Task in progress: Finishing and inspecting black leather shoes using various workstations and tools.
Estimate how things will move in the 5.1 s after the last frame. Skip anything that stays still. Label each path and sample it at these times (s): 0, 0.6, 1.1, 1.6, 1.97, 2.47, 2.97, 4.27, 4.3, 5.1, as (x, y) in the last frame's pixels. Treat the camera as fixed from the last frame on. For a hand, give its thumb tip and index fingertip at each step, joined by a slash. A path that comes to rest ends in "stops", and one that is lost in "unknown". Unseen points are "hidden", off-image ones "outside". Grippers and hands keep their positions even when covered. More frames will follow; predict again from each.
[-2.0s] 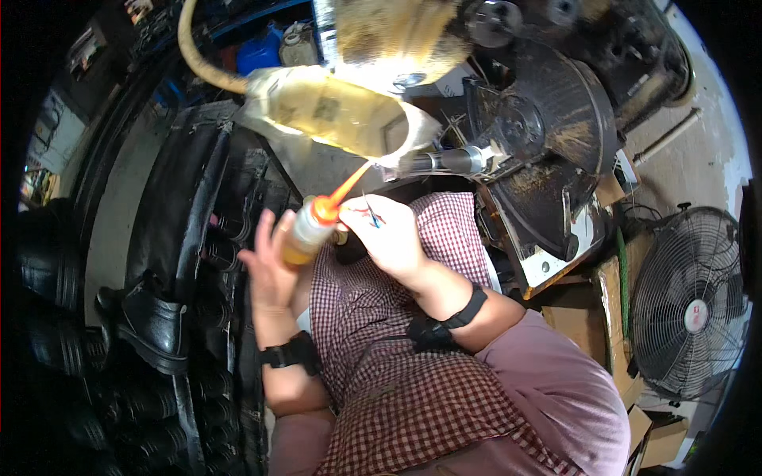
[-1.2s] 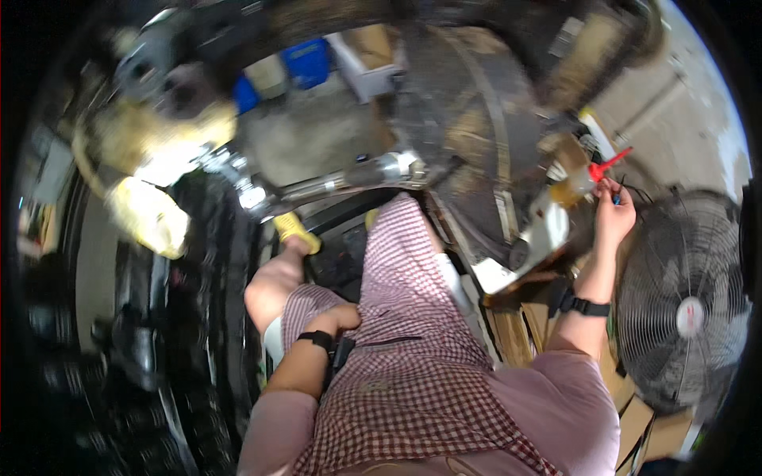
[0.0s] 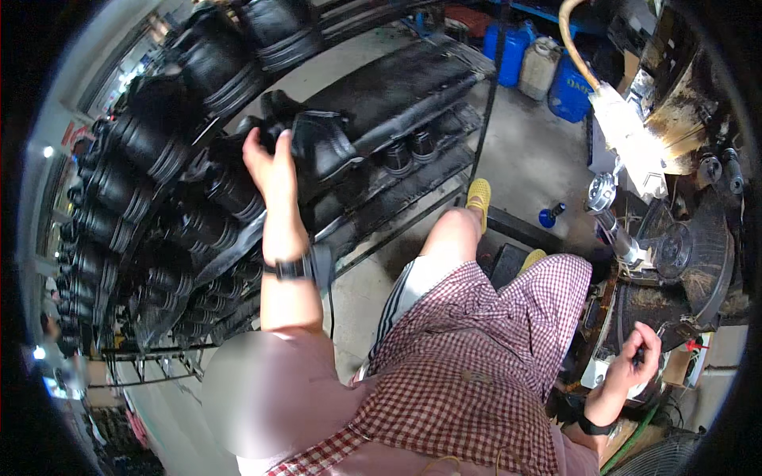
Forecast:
blue thread snips: (638, 355) (586, 319) (514, 274) (515, 291) (625, 243) (613, 237) hidden (616, 262) (615, 260) hidden
black leather boot: (314, 145) (368, 171) (427, 205) (436, 214) (489, 205) (571, 189) (583, 200) (584, 226) (586, 225) (578, 216)
swiveling metal horn of stitching machine: (621, 238) (621, 238) (621, 238) (621, 238) (603, 221) (623, 246) stops
left hand: (283, 133)/(256, 128) (379, 180)/(437, 173) (445, 228)/(461, 216) (463, 235)/(472, 224) (470, 174)/(494, 175) (561, 166)/(550, 142) (573, 209)/(559, 152) (561, 291)/(561, 203) (567, 286)/(562, 201) (573, 228)/(560, 173)
right hand: (637, 332)/(639, 326) (567, 303)/(565, 285) (500, 276)/(528, 262) (505, 299)/(530, 295) (617, 220)/(615, 215) (586, 215)/(597, 211) (592, 227)/(602, 219) (629, 242)/(627, 226) (631, 243)/(631, 226) (618, 213)/(625, 186)

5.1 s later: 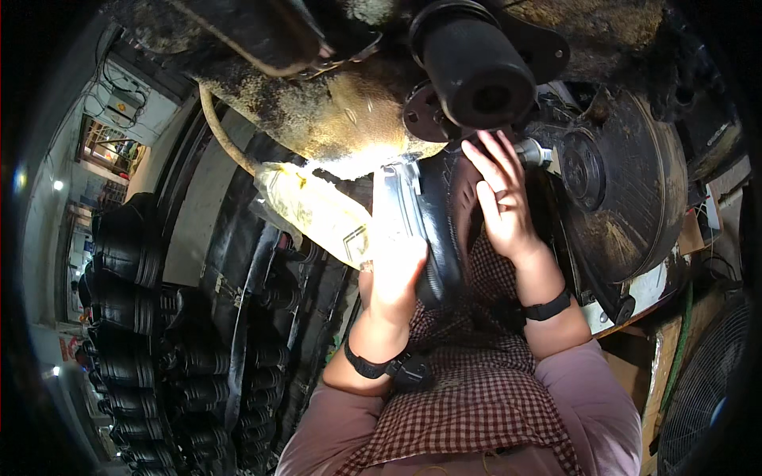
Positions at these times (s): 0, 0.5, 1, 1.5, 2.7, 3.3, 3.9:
blue thread snips: hidden hidden hidden hidden (552, 256) (399, 283) (403, 285)
black leather boot: (435, 226) (436, 209) (452, 246) (467, 273) (433, 215) (325, 231) (269, 282)
left hand: (423, 255)/(388, 200) (374, 183)/(401, 158) (371, 152)/(394, 142) (461, 329)/(409, 248) (364, 226)/(377, 186) (353, 283)/(294, 254) (237, 312)/(248, 278)
right hand: (484, 179)/(468, 147) (484, 174)/(475, 156) (501, 253)/(493, 216) (517, 250)/(493, 219) (544, 258)/(540, 245) (375, 281)/(385, 271) (401, 288)/(378, 275)

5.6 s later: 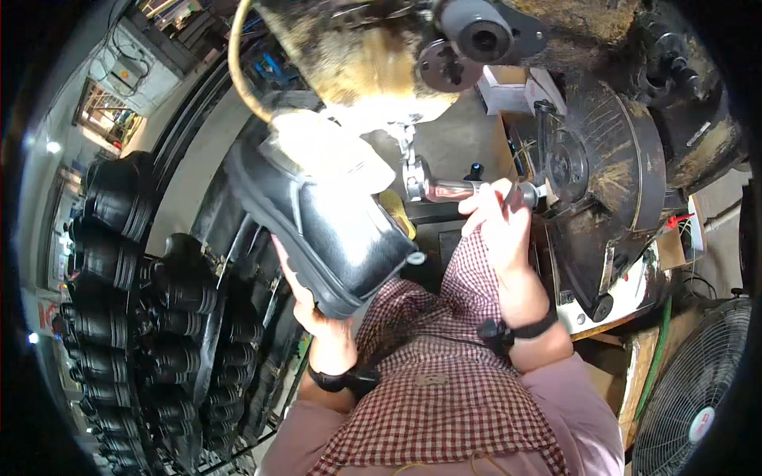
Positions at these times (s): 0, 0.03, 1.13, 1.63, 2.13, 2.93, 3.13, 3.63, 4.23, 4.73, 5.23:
blue thread snips: hidden hidden (498, 201) (507, 210) hidden hidden hidden hidden hidden hidden (490, 245)
black leather boot: (327, 226) (328, 217) (433, 181) (432, 218) (423, 213) (429, 199) (428, 190) (435, 214) (451, 242) (438, 222) (431, 182)
swiveling metal horn of stitching machine: (470, 190) (467, 190) (501, 188) stops
left hand: (305, 284)/(317, 233) (306, 278)/(311, 221) (374, 215)/(372, 181) (411, 249)/(383, 194) (413, 279)/(382, 203) (396, 215)/(383, 167) (378, 179)/(386, 147) (388, 138)/(411, 122) (444, 292)/(396, 213) (390, 226)/(375, 174) (379, 175)/(365, 144)
right hand: (468, 206)/(468, 218) (476, 189)/(474, 203) (456, 199)/(466, 188) (468, 202)/(489, 201) (503, 188)/(494, 170) (476, 169)/(467, 137) (477, 163)/(470, 139) (483, 217)/(481, 195) (495, 225)/(479, 192) (501, 228)/(475, 199) (499, 213)/(485, 180)

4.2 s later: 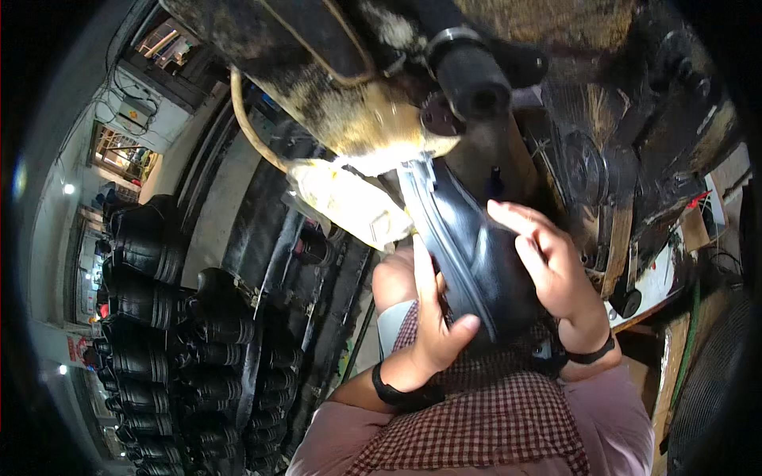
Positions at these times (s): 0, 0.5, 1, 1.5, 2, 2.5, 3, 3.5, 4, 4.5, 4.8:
blue thread snips: hidden hidden (515, 257) (523, 270) (483, 285) (452, 296) (359, 302) (268, 300) (267, 305) (437, 264) (457, 273)
black leather boot: (476, 262) (461, 243) (451, 204) (422, 211) (362, 236) (377, 311) (298, 312) (285, 315) stops
black leather boot: hidden hidden hidden (313, 255) (313, 255) (313, 255) (313, 255) (313, 255) (314, 255) (314, 255) (328, 267)
left hand: (474, 311)/(420, 236) (415, 251)/(395, 200) (398, 204)/(380, 171) (386, 229)/(354, 188) (354, 287)/(326, 244) (348, 335)/(352, 311) (306, 332)/(312, 321) (279, 307)/(280, 307) (307, 312)/(306, 311) (325, 254)/(303, 246) (341, 259)/(335, 271)
right hand: (518, 239)/(498, 208) (524, 242)/(495, 216) (521, 224)/(503, 192) (529, 271)/(518, 249) (439, 249)/(439, 242) (440, 298)/(428, 284) (359, 310)/(350, 296) (266, 307)/(262, 298) (267, 312)/(264, 304) (422, 286)/(423, 274) (439, 278)/(443, 290)

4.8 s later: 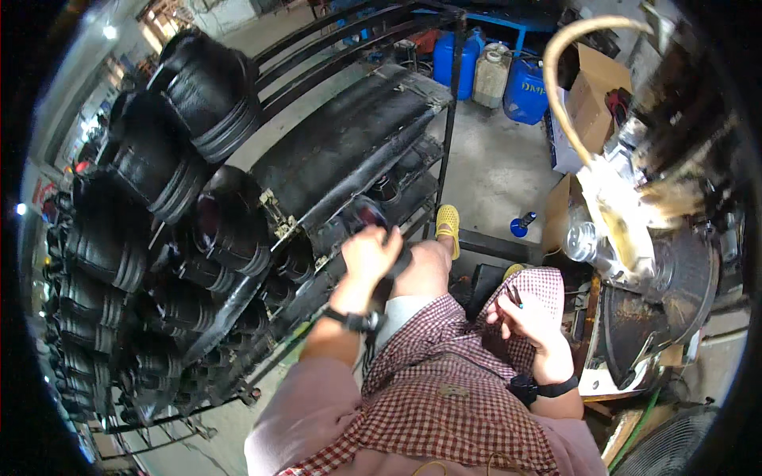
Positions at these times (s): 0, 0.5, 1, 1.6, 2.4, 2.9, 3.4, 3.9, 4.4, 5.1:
blue thread snips: (516, 299) hidden hidden (603, 284) (612, 289) hidden hidden hidden hidden hidden
black leather boot: (374, 232) (491, 298) (559, 244) (570, 245) (565, 274) (566, 269) (577, 261) (576, 244) (582, 288) (586, 296)
swiveling metal horn of stitching machine: (606, 268) (606, 268) (617, 255) (605, 266) stops
left hand: (397, 231)/(381, 240) (449, 308)/(446, 275) (537, 233)/(525, 193) (526, 214)/(529, 204) (537, 289)/(520, 236) (573, 309)/(544, 229) (582, 308)/(546, 210) (552, 202)/(573, 195) (546, 230)/(577, 198) (551, 305)/(535, 238)
right hand: (499, 296)/(492, 308) (515, 317)/(528, 321) (604, 245)/(591, 248) (575, 277)/(583, 260) (593, 274)/(599, 285) (595, 260)/(590, 244) (597, 239)/(605, 212) (594, 232)/(595, 216) (582, 294)/(590, 269) (613, 294)/(602, 275)

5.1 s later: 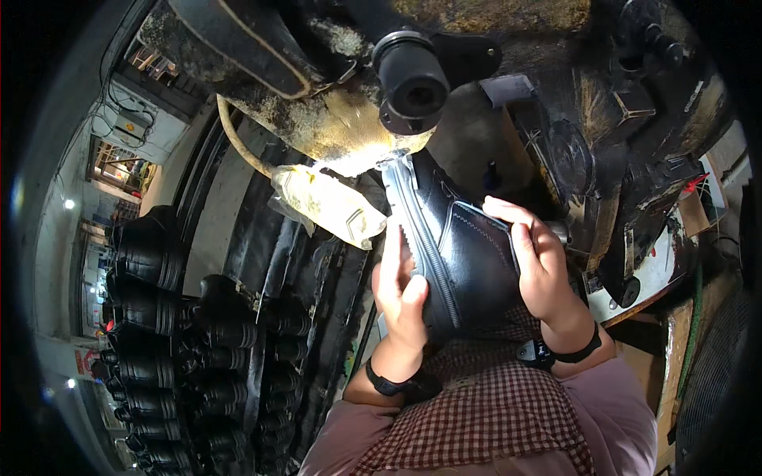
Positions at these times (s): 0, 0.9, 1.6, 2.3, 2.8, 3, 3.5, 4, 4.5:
blue thread snips: hidden (531, 248) (417, 279) (440, 288) (458, 261) (462, 256) hidden hidden hidden
black leather boot: (458, 250) (439, 205) (347, 249) (322, 276) (300, 292) (300, 292) (300, 292) hidden hidden
black leather boot: hidden hidden hidden (322, 231) (329, 230) (332, 229) (336, 256) (423, 279) (430, 205)
swiveling metal horn of stitching machine: (555, 232) (555, 232) (555, 232) (555, 232) (555, 232) (555, 232) (555, 232) (555, 232) (512, 175)
left hand: (422, 278)/(394, 220) (388, 203)/(397, 176) (368, 289)/(313, 259) (313, 295)/(327, 277) (345, 212)/(326, 208) (346, 215)/(341, 214) (363, 233)/(359, 242) (382, 294)/(402, 282) (392, 219)/(382, 180)
right hand: (516, 223)/(492, 210) (547, 223)/(525, 223) (390, 278)/(400, 271) (431, 290)/(417, 274) (447, 271)/(439, 247) (450, 272)/(441, 245) (462, 267)/(459, 260) (460, 276)/(470, 265) (504, 159)/(487, 184)

